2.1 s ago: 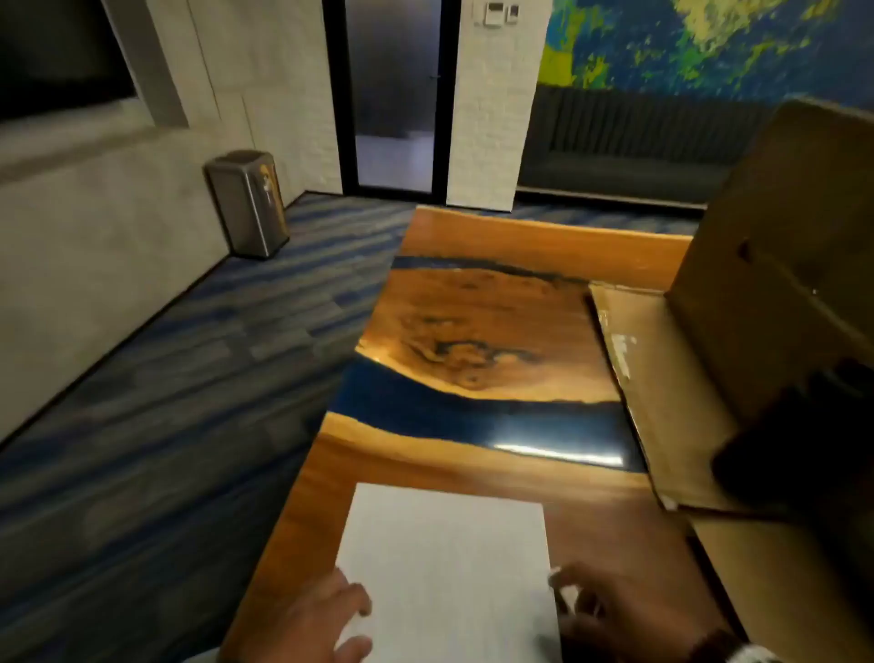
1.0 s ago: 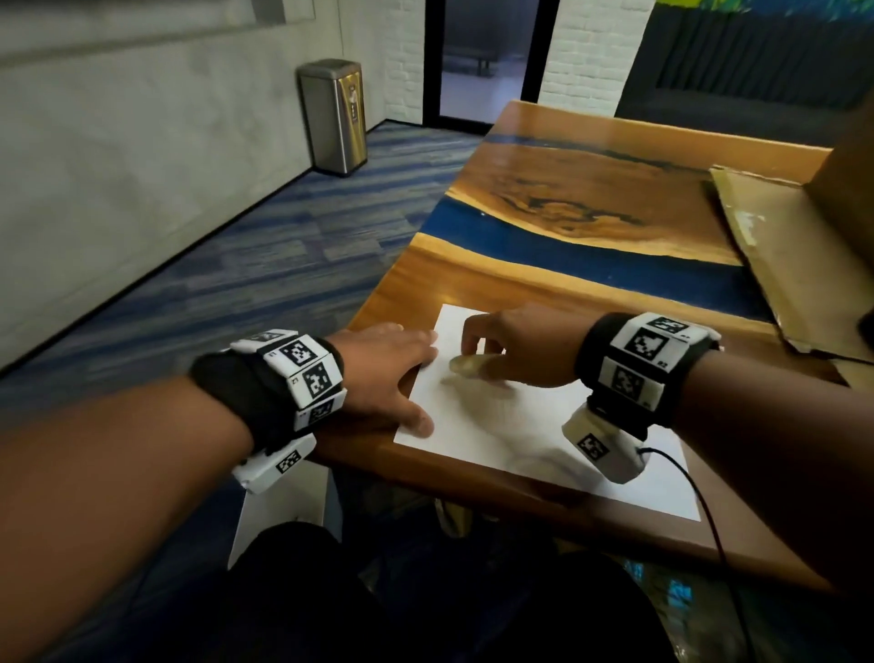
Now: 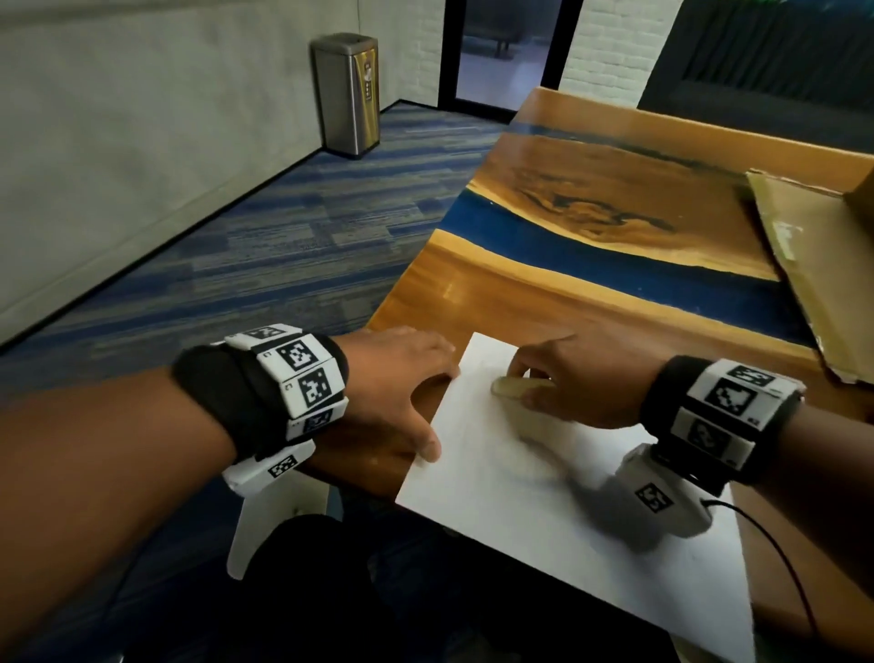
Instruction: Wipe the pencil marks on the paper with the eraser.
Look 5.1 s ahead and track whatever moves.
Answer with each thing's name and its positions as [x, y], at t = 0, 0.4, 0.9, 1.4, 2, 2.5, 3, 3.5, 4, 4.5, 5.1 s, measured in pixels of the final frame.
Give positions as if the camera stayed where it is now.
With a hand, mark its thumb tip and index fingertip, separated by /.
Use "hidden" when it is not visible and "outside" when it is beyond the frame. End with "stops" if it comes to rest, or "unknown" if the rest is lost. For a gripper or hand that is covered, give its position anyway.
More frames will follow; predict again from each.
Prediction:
white sheet of paper: [580, 472] [581, 477] [577, 490] [573, 478] [570, 478] [571, 479] [566, 482] [567, 476] [566, 480] [581, 471] [580, 474]
small pale eraser: [512, 388] [494, 365] [484, 376] [499, 353] [464, 415] [468, 406] [466, 414] [467, 400] [479, 391] [497, 367] [511, 363]
left hand: [439, 457]/[461, 367] [429, 459]/[467, 349] [422, 464]/[470, 344] [423, 455]/[472, 344] [422, 459]/[472, 344] [424, 456]/[472, 343] [422, 459]/[473, 342] [424, 458]/[474, 342] [422, 457]/[472, 341] [478, 405]/[478, 344] [462, 447]/[477, 353]
right hand: [518, 389]/[509, 376] [497, 365]/[493, 350] [492, 380]/[481, 364] [502, 355]/[503, 344] [474, 414]/[461, 399] [476, 402]/[465, 385] [479, 409]/[456, 395] [475, 400]/[467, 378] [488, 387]/[476, 372] [507, 370]/[492, 358] [512, 367]/[510, 356]

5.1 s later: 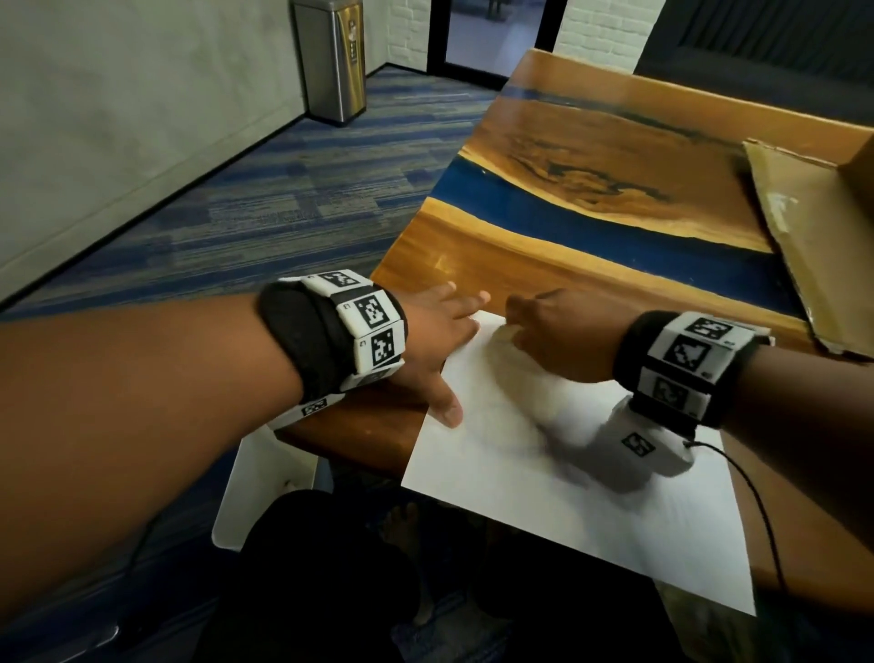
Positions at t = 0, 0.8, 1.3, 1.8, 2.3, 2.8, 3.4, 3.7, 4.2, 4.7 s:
white sheet of paper: [576, 444] [575, 449] [579, 435] [579, 436] [578, 438] [576, 431] [578, 439] [578, 436] [576, 429] [579, 411]
small pale eraser: [508, 335] [469, 394] [496, 343] [492, 365] [472, 391] [491, 358] [469, 408] [478, 376] [504, 365] [468, 426]
left hand: [459, 419]/[473, 325] [448, 424]/[480, 319] [448, 425]/[482, 314] [447, 429]/[486, 317] [447, 430]/[488, 318] [446, 432]/[488, 318] [444, 432]/[487, 319] [443, 433]/[486, 318] [445, 431]/[489, 323] [446, 441]/[484, 324]
right hand: [509, 339]/[506, 328] [482, 397]/[471, 378] [505, 344]/[495, 325] [506, 365]/[489, 346] [486, 393]/[467, 371] [502, 362]/[483, 344] [484, 410]/[460, 389] [485, 381]/[480, 358] [512, 371]/[502, 352] [483, 436]/[460, 411]

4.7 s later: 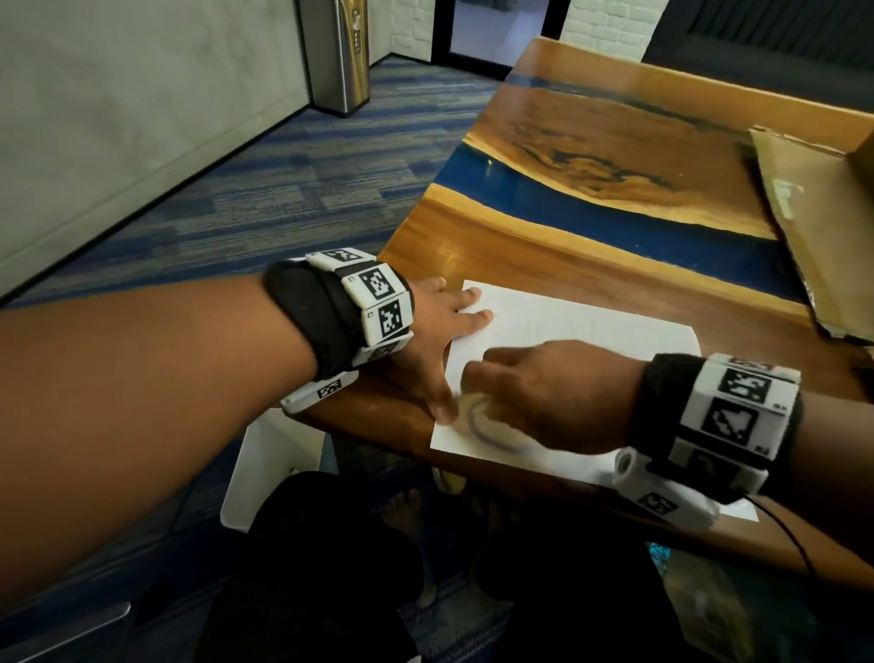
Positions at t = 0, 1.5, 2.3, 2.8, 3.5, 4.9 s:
white sheet of paper: [580, 390] [574, 404] [573, 404] [574, 405] [571, 402] [572, 416]
small pale eraser: [471, 403] [473, 384] [494, 347] [485, 374] [510, 345] [516, 334]
left hand: [449, 417]/[488, 306] [456, 424]/[481, 337] [453, 424]/[481, 317] [453, 426]/[491, 317] [453, 425]/[491, 317] [459, 416]/[493, 308]
right hand: [486, 412]/[464, 389] [485, 386]/[467, 367] [504, 350]/[497, 332] [500, 374]/[476, 356] [518, 350]/[498, 330] [518, 336]/[522, 326]

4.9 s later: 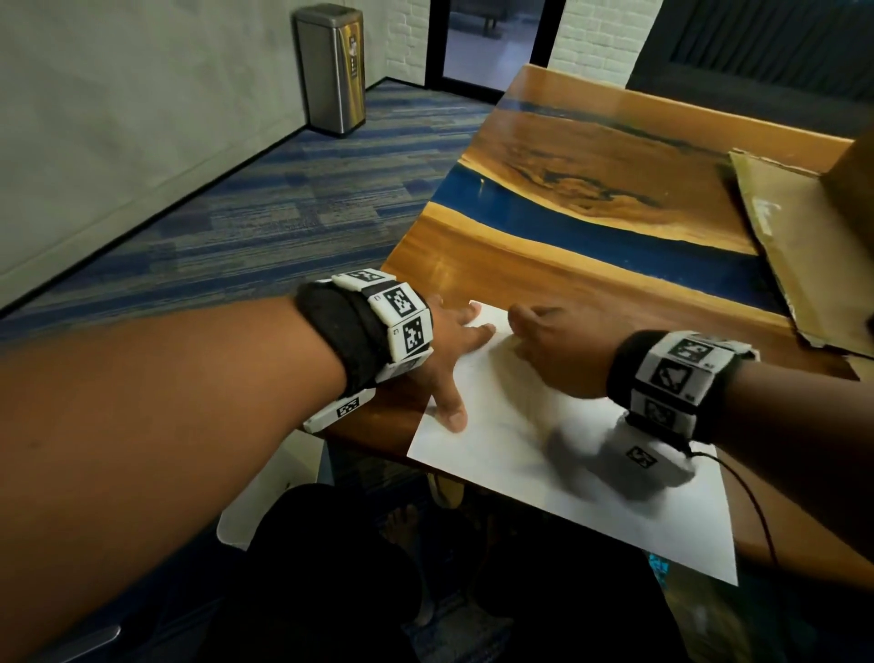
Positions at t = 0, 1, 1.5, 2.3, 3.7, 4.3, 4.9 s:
white sheet of paper: [568, 424] [576, 419] [576, 409] [577, 408] [577, 411] [575, 402] [569, 412]
small pale eraser: [513, 344] [508, 368] [511, 361] [504, 382] [512, 362] [532, 349] [537, 341]
left hand: [459, 424]/[490, 321] [467, 424]/[493, 319] [473, 425]/[498, 322] [469, 425]/[502, 321] [470, 428]/[504, 330] [464, 424]/[509, 327] [477, 438]/[510, 331]
right hand: [515, 347]/[519, 338] [519, 364]/[512, 347] [523, 365]/[510, 347] [516, 379]/[507, 356] [522, 359]/[508, 348] [541, 350]/[527, 340] [548, 339]/[531, 325]

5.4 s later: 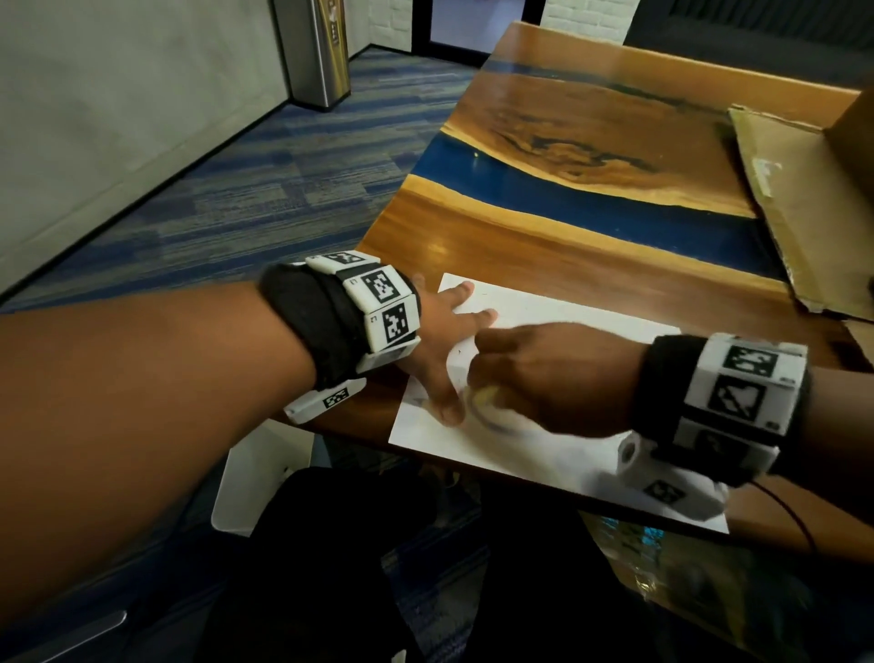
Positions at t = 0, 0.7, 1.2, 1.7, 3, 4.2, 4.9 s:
white sheet of paper: [554, 394] [552, 388] [552, 390] [548, 397] [544, 402] [545, 402] [550, 419]
small pale eraser: [483, 396] [494, 363] [481, 398] [512, 345] [499, 359] [483, 414] [500, 371]
left hand: [458, 417]/[493, 305] [457, 416]/[493, 304] [455, 415]/[491, 304] [465, 409]/[480, 307] [453, 426]/[483, 309] [454, 427]/[494, 311] [462, 434]/[481, 321]
right hand: [492, 401]/[480, 396] [504, 356]/[489, 349] [496, 389]/[473, 383] [514, 346]/[506, 333] [508, 361]/[484, 353] [503, 412]/[472, 402] [504, 367]/[498, 365]

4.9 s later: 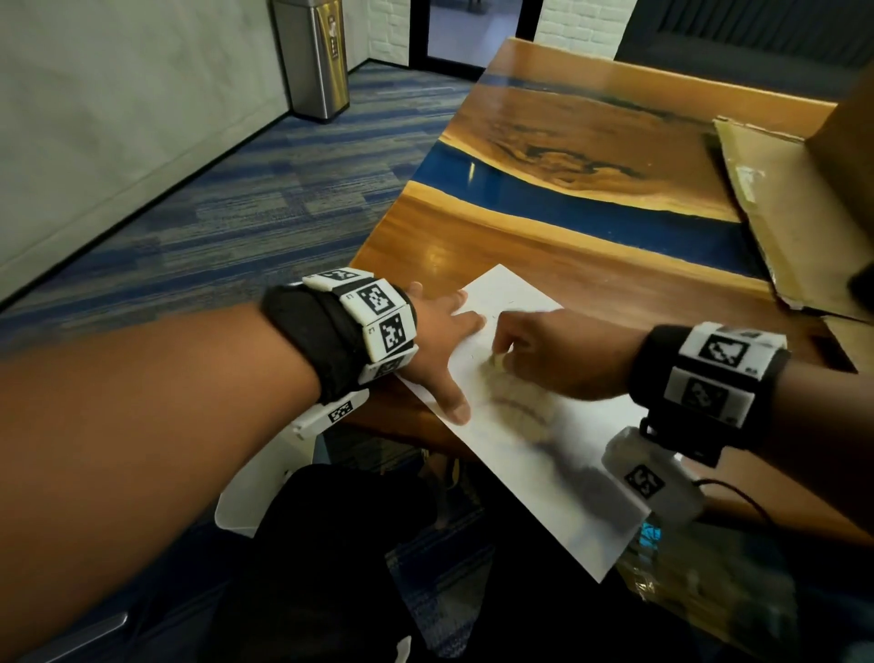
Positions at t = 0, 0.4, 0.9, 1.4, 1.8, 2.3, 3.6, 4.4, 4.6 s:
small pale eraser: [498, 362] [479, 393] [504, 334] [504, 356] [524, 318] [563, 307] [499, 388] [509, 387] [525, 363]
left hand: [463, 421]/[479, 318] [463, 422]/[482, 314] [466, 419]/[483, 310] [467, 419]/[492, 308] [471, 418]/[493, 307] [468, 419]/[491, 308] [468, 426]/[500, 313] [470, 426]/[505, 316] [473, 428]/[509, 319]
right hand: [502, 358]/[496, 357] [486, 389]/[488, 388] [507, 333]/[513, 337] [516, 350]/[515, 352] [529, 312]/[532, 317] [577, 300]/[579, 312] [511, 391]/[510, 378] [524, 387]/[518, 373] [532, 376]/[520, 360]

